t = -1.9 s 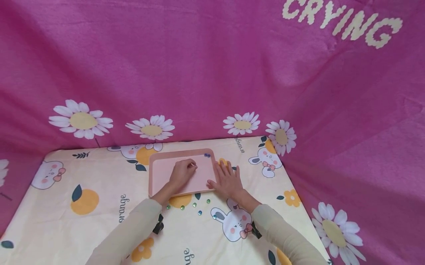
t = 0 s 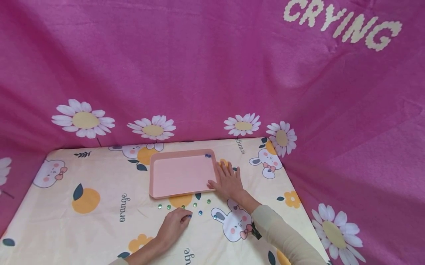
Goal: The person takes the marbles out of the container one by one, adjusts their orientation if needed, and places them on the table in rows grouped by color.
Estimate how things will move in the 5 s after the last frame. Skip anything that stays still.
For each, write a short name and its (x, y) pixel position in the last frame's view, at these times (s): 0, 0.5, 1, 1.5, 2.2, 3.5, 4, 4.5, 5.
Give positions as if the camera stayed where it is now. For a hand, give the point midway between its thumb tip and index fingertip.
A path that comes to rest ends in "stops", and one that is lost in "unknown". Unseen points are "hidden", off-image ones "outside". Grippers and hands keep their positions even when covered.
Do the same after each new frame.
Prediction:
left hand: (195, 212) (195, 211) (200, 182) (203, 166) (204, 159) (210, 155) stops

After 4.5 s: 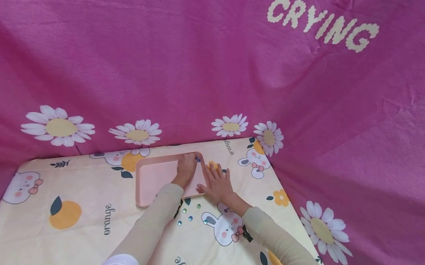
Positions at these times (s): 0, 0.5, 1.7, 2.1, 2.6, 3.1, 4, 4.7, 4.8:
blue glass marble: (196, 158) (197, 158) (193, 162) (190, 167) (183, 176) (172, 191) (171, 219) (168, 225) (169, 225)
left hand: (202, 157) (200, 158) (197, 161) (195, 165) (188, 174) (178, 189) (177, 216) (175, 221) (175, 221)

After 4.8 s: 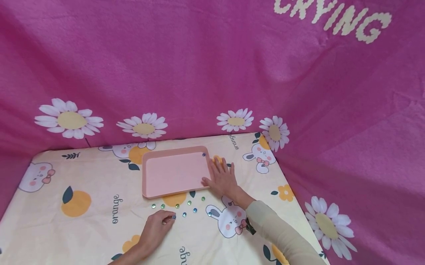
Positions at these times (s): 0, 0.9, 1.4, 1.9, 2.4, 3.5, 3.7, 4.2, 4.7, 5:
left hand: (181, 213) (181, 214) (181, 199) (193, 172) (198, 160) (205, 154) (206, 154) (208, 154) (209, 157) (210, 157)

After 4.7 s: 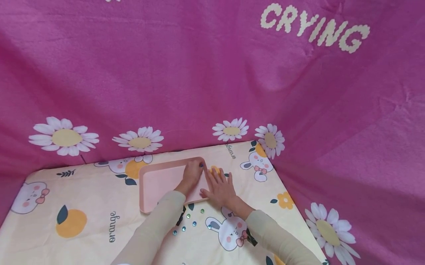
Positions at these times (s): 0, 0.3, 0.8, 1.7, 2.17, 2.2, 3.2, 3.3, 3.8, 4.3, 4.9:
blue glass marble: (201, 165) (201, 166) (197, 167) (181, 180) (173, 194) (172, 195) (162, 228) stops
left hand: (206, 166) (207, 167) (202, 164) (187, 178) (179, 192) (179, 193) (167, 223) stops

